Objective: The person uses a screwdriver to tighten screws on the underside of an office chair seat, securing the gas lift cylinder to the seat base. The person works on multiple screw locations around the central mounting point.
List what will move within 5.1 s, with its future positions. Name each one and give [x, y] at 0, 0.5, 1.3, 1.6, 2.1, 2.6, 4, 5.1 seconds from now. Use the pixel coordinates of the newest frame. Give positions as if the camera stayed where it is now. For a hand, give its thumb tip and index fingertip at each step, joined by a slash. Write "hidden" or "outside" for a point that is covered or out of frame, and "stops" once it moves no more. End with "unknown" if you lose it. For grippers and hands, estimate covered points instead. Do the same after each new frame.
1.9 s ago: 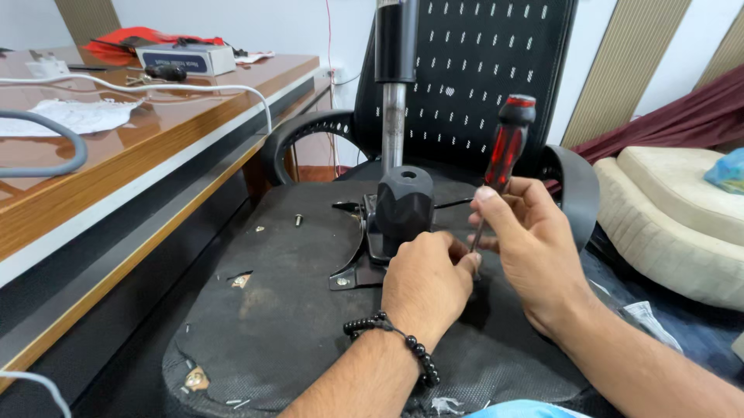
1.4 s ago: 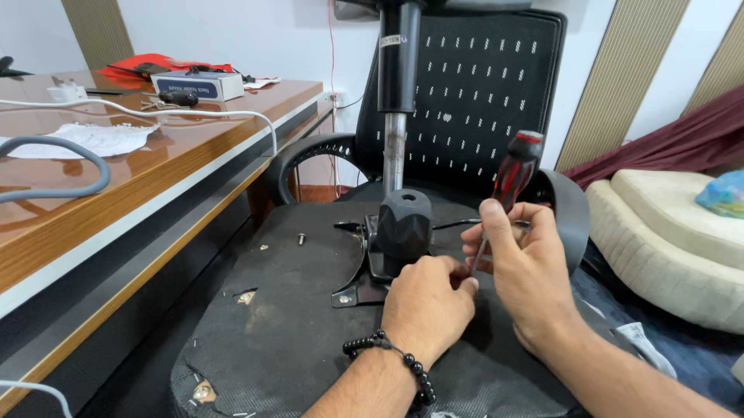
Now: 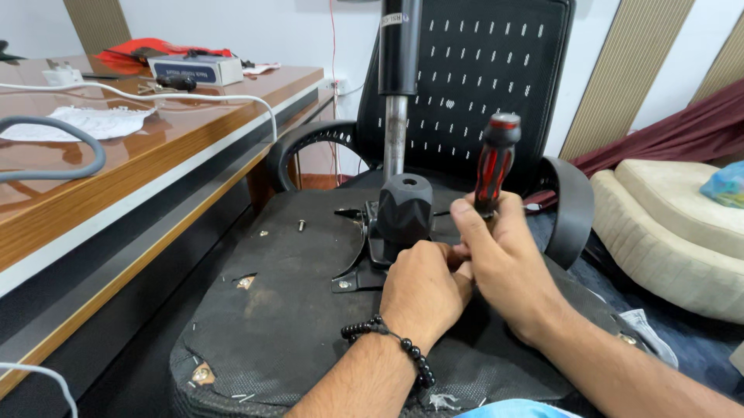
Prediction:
red and black screwdriver: [488, 192] [507, 204] [489, 180] [517, 189] [497, 185] [498, 186] [502, 191] [490, 186]
right hand: [463, 209]/[469, 207] [465, 216]/[487, 213] [475, 209]/[485, 204] [508, 197]/[491, 205] [488, 206]/[488, 207] [492, 201]/[479, 200] [475, 212]/[480, 213] [488, 208]/[474, 204]

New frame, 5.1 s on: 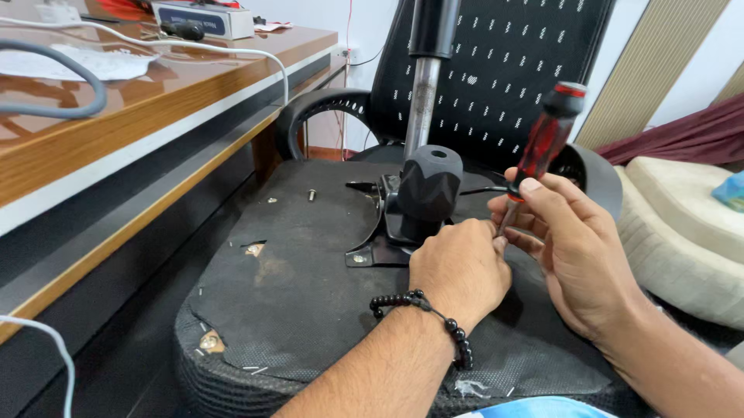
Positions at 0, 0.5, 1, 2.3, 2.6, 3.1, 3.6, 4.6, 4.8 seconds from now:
red and black screwdriver: [535, 160] [526, 162] [557, 166] [547, 196] [524, 204] [520, 232] [525, 242] [539, 257] [547, 275]
left hand: [503, 244]/[495, 253] [505, 249]/[492, 249] [510, 251]/[489, 245] [502, 245]/[464, 252] [482, 224]/[474, 233] [484, 241]/[466, 245] [483, 249]/[467, 251] [491, 258]/[475, 259] [482, 260]/[472, 258]
right hand: [531, 185]/[513, 180] [521, 190]/[511, 188] [536, 178]/[534, 179] [508, 208]/[511, 195] [495, 222]/[506, 207] [518, 253]/[524, 216] [509, 255]/[546, 232] [512, 257]/[531, 230] [505, 288]/[507, 267]

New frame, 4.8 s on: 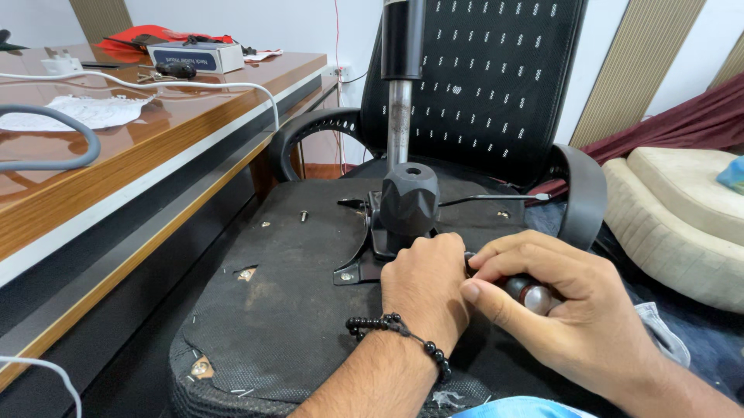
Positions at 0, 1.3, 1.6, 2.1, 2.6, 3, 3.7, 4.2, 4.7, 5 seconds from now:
red and black screwdriver: [511, 284] [500, 279] [479, 265] [519, 223] [501, 80] [473, 57] [459, 51] [467, 59] [467, 60] [461, 62]
left hand: [461, 272]/[451, 270] [474, 280]/[456, 279] [489, 275]/[480, 269] [501, 257]/[490, 241] [446, 177]/[399, 159] [432, 153]/[423, 163] [439, 160]/[418, 161] [440, 172]/[408, 161] stops
right hand: [473, 300]/[475, 279] [516, 311]/[530, 280] [505, 272]/[513, 257] [505, 246]/[507, 216] [505, 54]/[501, 50] [474, 51]/[480, 51] [465, 52]/[442, 56] [480, 55]/[456, 62] [480, 49]/[456, 54] [473, 56]/[452, 60]

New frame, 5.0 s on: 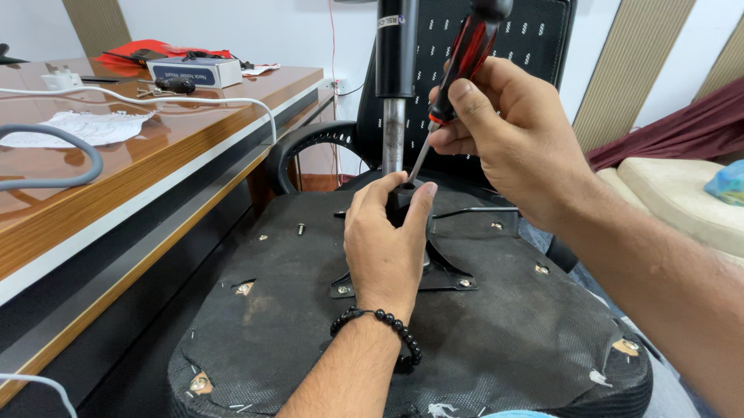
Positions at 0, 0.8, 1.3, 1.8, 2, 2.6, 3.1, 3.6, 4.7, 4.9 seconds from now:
red and black screwdriver: [450, 88] [457, 99] [402, 103] [440, 93] [453, 96] [402, 92] [438, 99] [433, 113] [473, 129] [492, 137]
left hand: [431, 188]/[402, 182] [417, 174]/[422, 159] [404, 181]/[405, 166] [412, 176]/[405, 178] [417, 174]/[407, 178] [408, 179]/[403, 179] [411, 179]/[402, 176] [421, 176]/[409, 176] [416, 187]/[412, 178] [420, 187]/[419, 179]
right hand: [460, 83]/[442, 85] [428, 123]/[418, 110] [399, 143]/[386, 139] [418, 133]/[414, 154] [418, 137]/[430, 154] [408, 141]/[394, 150] [410, 138]/[425, 150] [406, 151]/[417, 156] [410, 153]/[425, 168] [417, 159]/[431, 157]

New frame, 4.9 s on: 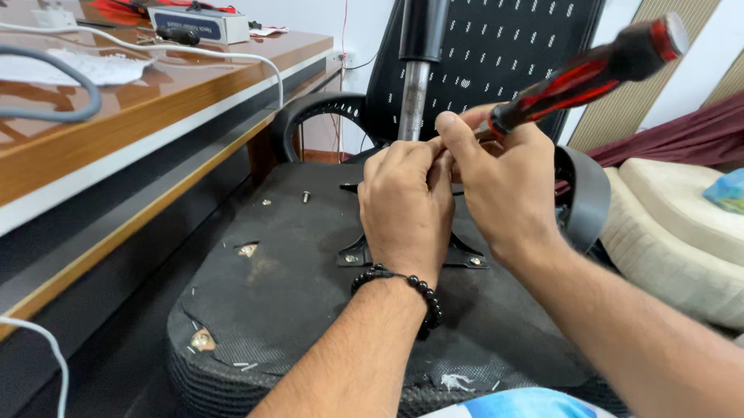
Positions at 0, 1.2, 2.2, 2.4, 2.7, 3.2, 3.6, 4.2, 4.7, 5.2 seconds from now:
red and black screwdriver: [535, 104] [519, 99] [471, 52] [484, 39] [485, 44] [477, 52] [495, 44] [526, 53] [475, 59] [445, 51]
left hand: [449, 155]/[448, 147] [454, 152]/[447, 143] [437, 148]/[436, 135] [445, 171]/[424, 138] [452, 169]/[428, 138] [454, 154]/[431, 148] [452, 129]/[450, 119] [459, 135]/[450, 140] [446, 129]/[441, 137] [441, 130]/[446, 153]
right hand: [450, 124]/[463, 125] [472, 121]/[475, 109] [478, 65]/[446, 72] [495, 50]/[457, 57] [495, 48]/[463, 55] [487, 65]/[457, 68] [473, 52]/[469, 51] [482, 38]/[483, 65] [437, 70]/[481, 73] [445, 80]/[429, 79]

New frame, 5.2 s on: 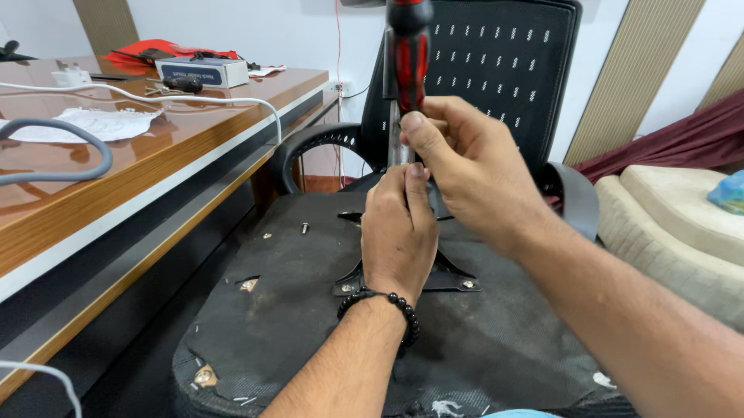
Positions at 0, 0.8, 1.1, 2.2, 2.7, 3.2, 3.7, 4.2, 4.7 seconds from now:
red and black screwdriver: [410, 93] [410, 98] [418, 106] [431, 91] [446, 87] [460, 93] [444, 96] [447, 97] [431, 86]
left hand: [415, 161]/[425, 180] [416, 165]/[420, 168] [418, 169]/[429, 175] [422, 154]/[427, 143] [429, 154]/[427, 145] [439, 153]/[447, 169] [430, 154]/[436, 161] [428, 167]/[431, 164] [423, 141]/[422, 157]
right hand: [411, 120]/[399, 116] [423, 118]/[399, 114] [434, 119]/[434, 87] [440, 91]/[422, 97] [427, 93]/[457, 101] [467, 119]/[440, 100] [444, 123]/[425, 111] [449, 126]/[431, 109] [415, 111]/[427, 102]

